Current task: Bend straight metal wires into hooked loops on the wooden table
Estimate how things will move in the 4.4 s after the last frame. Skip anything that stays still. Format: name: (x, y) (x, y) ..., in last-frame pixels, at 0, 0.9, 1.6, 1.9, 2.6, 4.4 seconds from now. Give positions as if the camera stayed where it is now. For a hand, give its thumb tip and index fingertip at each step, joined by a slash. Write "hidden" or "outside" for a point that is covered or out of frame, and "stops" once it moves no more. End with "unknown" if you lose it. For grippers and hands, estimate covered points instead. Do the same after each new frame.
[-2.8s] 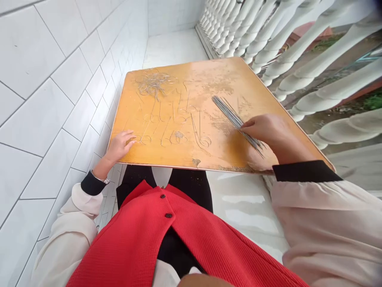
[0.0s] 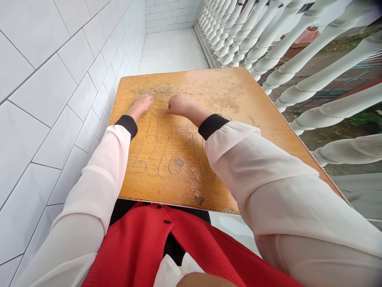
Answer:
thin hooked metal wire: (160, 104) (162, 79) (167, 84) (172, 106) (162, 188) (159, 178)
left hand: (151, 102)/(154, 102) (159, 76)/(160, 81) (149, 84)/(150, 89) (149, 111)/(151, 116) (141, 195)/(151, 193) (165, 179)/(160, 180)
right hand: (170, 111)/(169, 110) (170, 88)/(164, 90) unknown

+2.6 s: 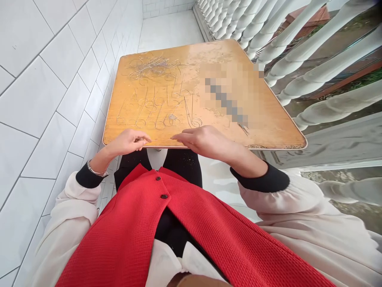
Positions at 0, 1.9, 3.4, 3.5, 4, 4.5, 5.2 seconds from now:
thin hooked metal wire: (160, 140) (157, 129) (153, 122) (154, 121) (160, 120) (156, 124) (157, 128)
left hand: (143, 145)/(151, 145) (162, 128)/(158, 131) (126, 91)/(127, 96) (124, 89)/(125, 92) (139, 97)/(144, 99) (152, 101)/(147, 104) (154, 106)/(150, 108)

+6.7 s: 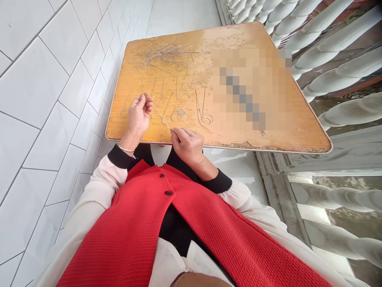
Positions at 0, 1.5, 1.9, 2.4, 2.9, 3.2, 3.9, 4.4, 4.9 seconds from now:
thin hooked metal wire: (158, 117) (158, 114) (161, 116) (161, 103) (156, 101) (154, 100) (159, 99) (167, 106) (158, 99)
left hand: (143, 93)/(147, 91) (151, 107)/(156, 105) (159, 111)/(163, 116) (166, 114)/(168, 121) (163, 113)/(167, 117) (162, 112)/(166, 116) (165, 112)/(167, 118) (167, 122)/(172, 123) (161, 117)/(166, 117)
right hand: (175, 131)/(169, 134) (178, 120)/(175, 117) (191, 111)/(178, 122) (173, 116)/(171, 125) (177, 114)/(171, 121) (177, 113)/(174, 119) (175, 113)/(178, 122) (163, 127)/(172, 129) (172, 120)/(171, 119)

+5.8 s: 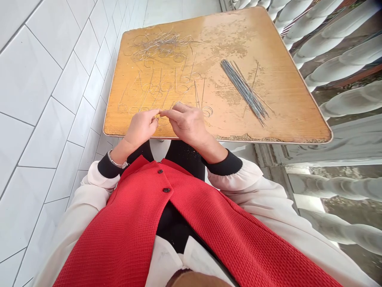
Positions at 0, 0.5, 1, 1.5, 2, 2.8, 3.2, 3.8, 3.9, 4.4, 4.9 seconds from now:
thin hooked metal wire: (167, 96) (167, 96) (147, 89) (149, 95) (149, 98) (158, 99) (161, 97) (152, 98) (152, 98) (153, 97) (159, 95)
left hand: (155, 120)/(163, 120) (158, 121)/(166, 118) (156, 111)/(158, 107) (162, 110)/(162, 117) (161, 109)/(163, 119) (157, 121)/(161, 118) (159, 121)/(160, 118) (159, 116)/(157, 117) (160, 115)/(157, 118) (160, 114)/(159, 120) (163, 111)/(160, 120)
right hand: (167, 114)/(158, 116) (164, 113)/(161, 117) (167, 106)/(164, 106) (164, 109)/(165, 118) (163, 117)/(164, 122) (170, 117)/(163, 118) (167, 118)/(162, 121) (170, 117)/(164, 113) (166, 119)/(163, 114) (167, 122)/(162, 113) (166, 117)/(162, 114)

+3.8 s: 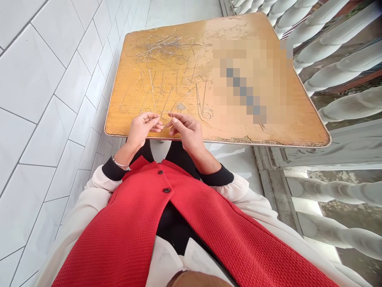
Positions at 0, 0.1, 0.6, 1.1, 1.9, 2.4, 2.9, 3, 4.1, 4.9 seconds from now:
thin hooked metal wire: (154, 99) (154, 99) (155, 98) (162, 96) (167, 101) (166, 101) (166, 101) (166, 101) (160, 97) (163, 100)
right hand: (172, 118)/(166, 114) (168, 120)/(165, 115) (169, 123)/(163, 113) (168, 118)/(164, 115) (169, 116)/(161, 118) (164, 114)/(167, 111) (165, 117)/(166, 122) (165, 118)/(167, 123) (162, 119)/(161, 117) (163, 117)/(166, 123)

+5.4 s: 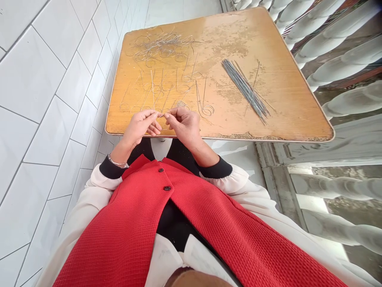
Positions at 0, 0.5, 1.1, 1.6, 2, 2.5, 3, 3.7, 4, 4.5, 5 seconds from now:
thin hooked metal wire: (153, 97) (147, 98) (147, 99) (143, 102) (143, 102) (142, 103) (141, 101) (154, 95) (152, 97) (143, 95) (146, 95)
left hand: (164, 109)/(162, 118) (160, 106)/(159, 117) (162, 118)/(162, 115) (161, 115)/(164, 113) (160, 114)/(162, 114) (158, 117)/(161, 113) (157, 121)/(160, 112) (159, 116)/(160, 115) (160, 122)/(162, 116) (155, 117)/(157, 110) (152, 109)/(157, 111)
right hand: (162, 112)/(165, 119) (164, 119)/(166, 122) (161, 120)/(165, 126) (166, 117)/(161, 117) (167, 114)/(163, 117) (166, 113)/(160, 111) (164, 115)/(159, 117) (166, 113)/(163, 115) (165, 114)/(162, 117) (174, 108)/(164, 111) (160, 118)/(166, 125)

